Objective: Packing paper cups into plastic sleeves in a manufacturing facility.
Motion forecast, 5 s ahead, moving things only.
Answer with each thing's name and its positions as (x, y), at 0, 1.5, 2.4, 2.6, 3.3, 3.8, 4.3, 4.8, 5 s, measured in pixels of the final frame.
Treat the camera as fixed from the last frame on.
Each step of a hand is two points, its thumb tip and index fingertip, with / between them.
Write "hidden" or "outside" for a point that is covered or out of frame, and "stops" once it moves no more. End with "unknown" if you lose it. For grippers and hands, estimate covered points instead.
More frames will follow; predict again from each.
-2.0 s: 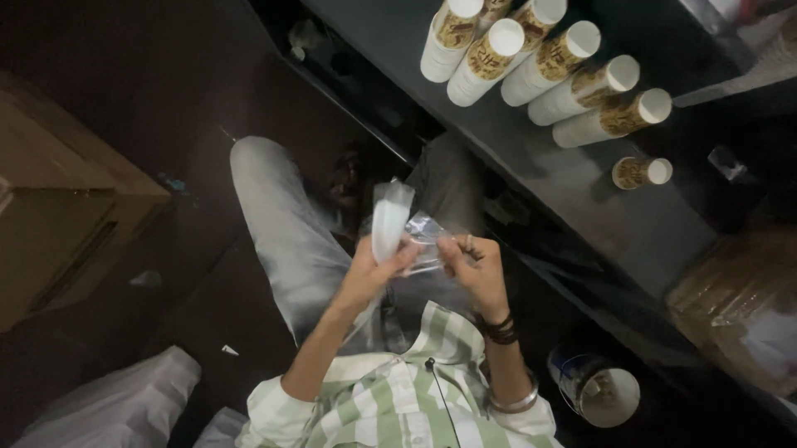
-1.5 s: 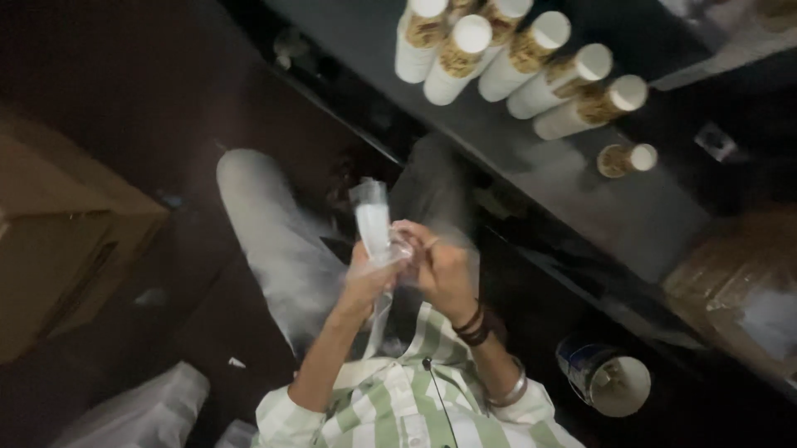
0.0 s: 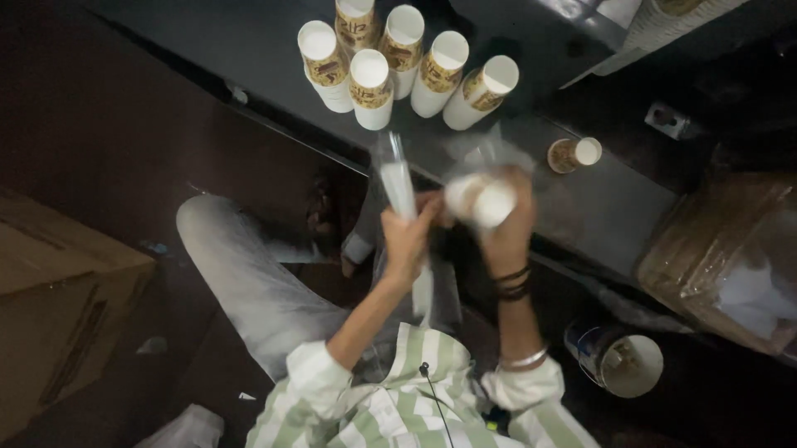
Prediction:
bundle of clear plastic sleeves: (403, 212) (142, 390) (243, 314) (245, 323) (238, 320) (240, 320) (242, 318) stops
short stack of printed paper cups: (573, 154) (553, 157) (675, 67) (598, 120) (609, 99) (628, 113) (620, 167) (543, 148) (535, 149)
stack of printed paper cups: hidden hidden (541, 131) (494, 167) (475, 163) (489, 144) stops
stack of printed paper cups: hidden hidden (616, 97) (555, 140) (559, 118) (588, 119) (580, 178) (528, 154) (520, 156)
left hand: (436, 203)/(438, 200) (145, 400)/(164, 371) (218, 279)/(240, 257) (216, 280)/(238, 257) (212, 285)/(234, 261) (213, 283)/(234, 260) (213, 280)/(235, 257) stops
right hand: (479, 196)/(497, 174) (530, 164)/(580, 142) (571, 114)/(625, 91) (505, 172)/(545, 134) (496, 160)/(538, 127) (511, 154)/(581, 112) (544, 190)/(617, 170) (505, 178)/(564, 139) (722, 73)/outside

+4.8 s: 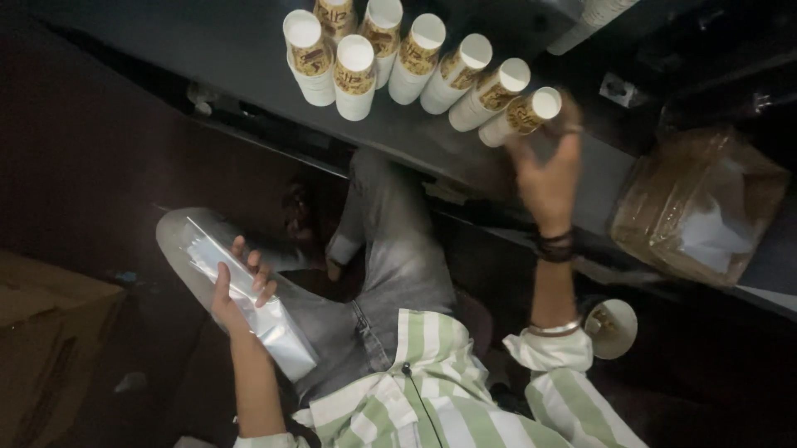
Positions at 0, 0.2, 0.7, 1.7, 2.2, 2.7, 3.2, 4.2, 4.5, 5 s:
bundle of clear plastic sleeves: (254, 302) (248, 302) (251, 302) (256, 301) (249, 304) (256, 302) (258, 304) (272, 321) (372, 279) (337, 278)
short stack of printed paper cups: hidden hidden hidden hidden (565, 115) (623, 122) (546, 157) hidden hidden hidden
left hand: (220, 267)/(239, 242) (217, 267)/(237, 242) (218, 268)/(237, 243) (224, 266)/(242, 242) (219, 269)/(238, 244) (222, 268)/(241, 244) (227, 266)/(245, 242) (250, 280)/(264, 253) (375, 291)/(365, 242) (358, 286)/(360, 274)
right hand: (505, 135)/(555, 95) (686, 22)/outside unknown

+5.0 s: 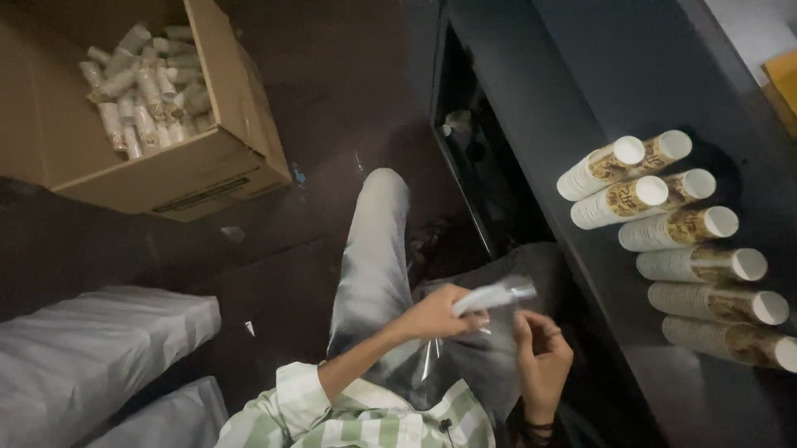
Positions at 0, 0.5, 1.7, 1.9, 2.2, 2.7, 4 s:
bundle of clear plastic sleeves: (471, 304) (481, 299) (510, 348) (583, 324) (638, 347) (507, 313) (417, 305)
stack of printed paper cups: (731, 343) (731, 343) (731, 343) (731, 343) (753, 350) (432, 353) hidden
clear plastic sleeve: (496, 333) (467, 272) (507, 384) (573, 384) (713, 340) (442, 353) hidden
left hand: (483, 324)/(487, 317) (501, 325)/(507, 310) (516, 373)/(516, 368) (601, 359)/(594, 362) (682, 336)/(659, 325) (513, 351)/(522, 338) (435, 310)/(446, 275)
right hand: (517, 321)/(526, 307) (512, 322)/(509, 304) (529, 385)/(517, 382) (649, 390)/(640, 387) (740, 347)/(752, 346) (481, 371)/(473, 369) (447, 305)/(448, 296)

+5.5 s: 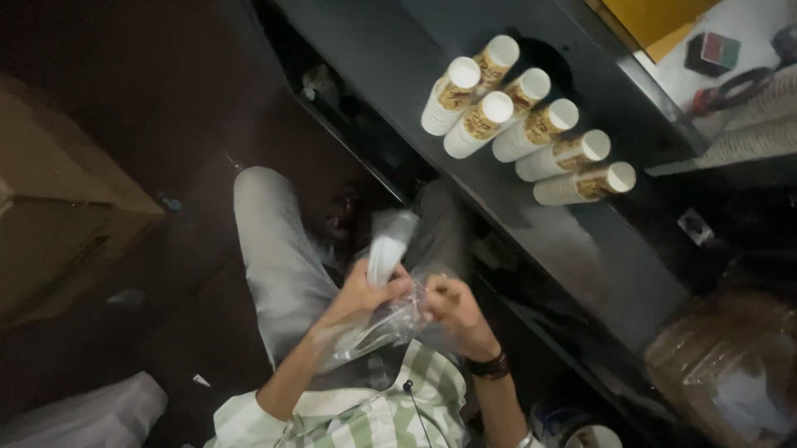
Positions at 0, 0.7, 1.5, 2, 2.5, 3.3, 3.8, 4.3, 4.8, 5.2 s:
bundle of clear plastic sleeves: (381, 268) (551, 209) (368, 287) (330, 316) (179, 306) (277, 290) (267, 302) stops
stack of printed paper cups: (583, 184) (583, 184) (368, 397) (363, 351) hidden hidden hidden hidden hidden hidden
clear plastic sleeve: (384, 326) (570, 251) (380, 379) (367, 342) hidden hidden hidden hidden hidden hidden
stack of printed paper cups: (697, 159) (697, 159) (697, 159) (697, 159) (734, 142) (580, 210) (562, 197) stops
stack of printed paper cups: hidden hidden hidden hidden outside (652, 210) (632, 183) (704, 212) (593, 236) (586, 229)
short stack of printed paper cups: hidden hidden hidden hidden hidden (730, 229) (697, 182) outside (640, 244) (651, 229)
left hand: (413, 291)/(413, 291) (601, 217)/(601, 210) (397, 304)/(396, 297) (358, 319)/(360, 299) (158, 273)/(178, 272) (270, 246)/(286, 233) (262, 252)/(278, 238) (263, 250)/(279, 235) (259, 250)/(277, 234) (257, 252)/(276, 236)
right hand: (430, 298)/(428, 309) (650, 196)/(652, 190) (392, 336)/(379, 348) (387, 310)/(381, 286) (698, 147)/(778, 140) (595, 221)/(638, 194) (569, 205)/(610, 186) (630, 225)/(701, 201) (582, 247)/(632, 231) (591, 241)/(644, 226)

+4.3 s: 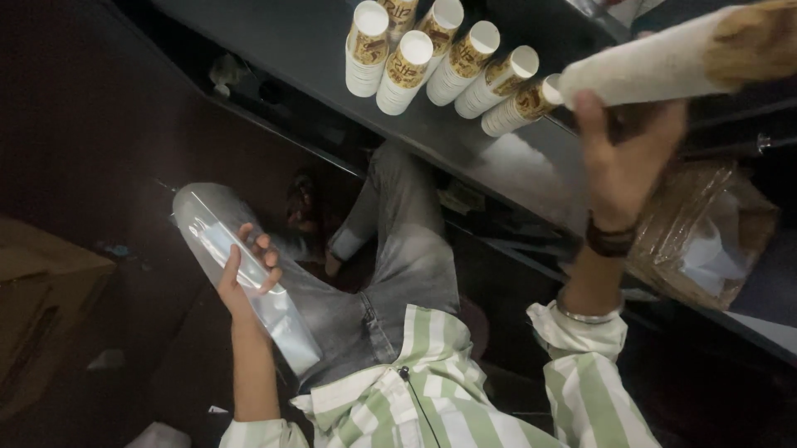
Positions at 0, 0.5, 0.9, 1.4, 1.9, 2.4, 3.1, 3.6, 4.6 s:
bundle of clear plastic sleeves: (258, 295) (257, 295) (258, 295) (261, 293) (259, 293) (260, 295) (284, 271) (338, 274) (301, 265)
stack of printed paper cups: (648, 70) (553, 134) (544, 127) stops
short stack of printed paper cups: (753, 44) (596, 119) (602, 99) (685, 101) (591, 138) (615, 111) (585, 139) stops
left hand: (236, 248)/(248, 229) (231, 248)/(245, 228) (230, 251)/(245, 230) (232, 251)/(247, 230) (231, 252)/(245, 230) (230, 253)/(245, 231) (305, 265)/(303, 242) (345, 285)/(332, 240) (332, 257)/(336, 256)
right hand: (580, 96)/(640, 50) (543, 141)/(586, 110) (549, 131)/(595, 99) (627, 127)/(715, 117) (584, 132)/(650, 106) (611, 128)/(672, 94) (533, 177)/(601, 164) (375, 248)/(373, 234) (385, 244)/(367, 251)

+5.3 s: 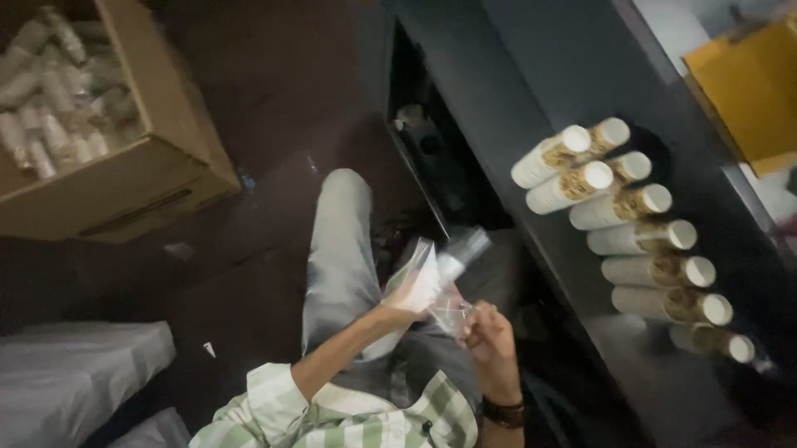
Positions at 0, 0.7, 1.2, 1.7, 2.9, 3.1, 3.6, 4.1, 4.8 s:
bundle of clear plastic sleeves: (430, 284) (617, 307) (508, 311) (439, 300) (427, 291) (423, 295) (411, 272) (413, 284) (576, 280)
stack of printed paper cups: (670, 305) (670, 305) (517, 349) (425, 341) hidden hidden hidden hidden hidden
clear plastic sleeve: (430, 296) (636, 342) (516, 351) (432, 337) hidden hidden hidden hidden hidden
clear plastic sleeve: hidden hidden hidden hidden hidden (449, 314) (437, 325) (447, 307) (627, 329)
left hand: (454, 310)/(455, 306) (668, 340)/(670, 330) (539, 317)/(536, 317) (450, 323)/(452, 316) (437, 304)/(432, 265) (439, 328)/(441, 307) (443, 293)/(443, 296) (428, 303)/(434, 303) (611, 318)/(604, 312)
right hand: (486, 311)/(475, 319) (730, 351)/(734, 347) (572, 333)/(568, 330) (495, 299)/(477, 305) (428, 305)/(435, 284) (459, 295)/(460, 284) (472, 300)/(462, 291) (493, 302)/(475, 303) (675, 339)/(666, 335)

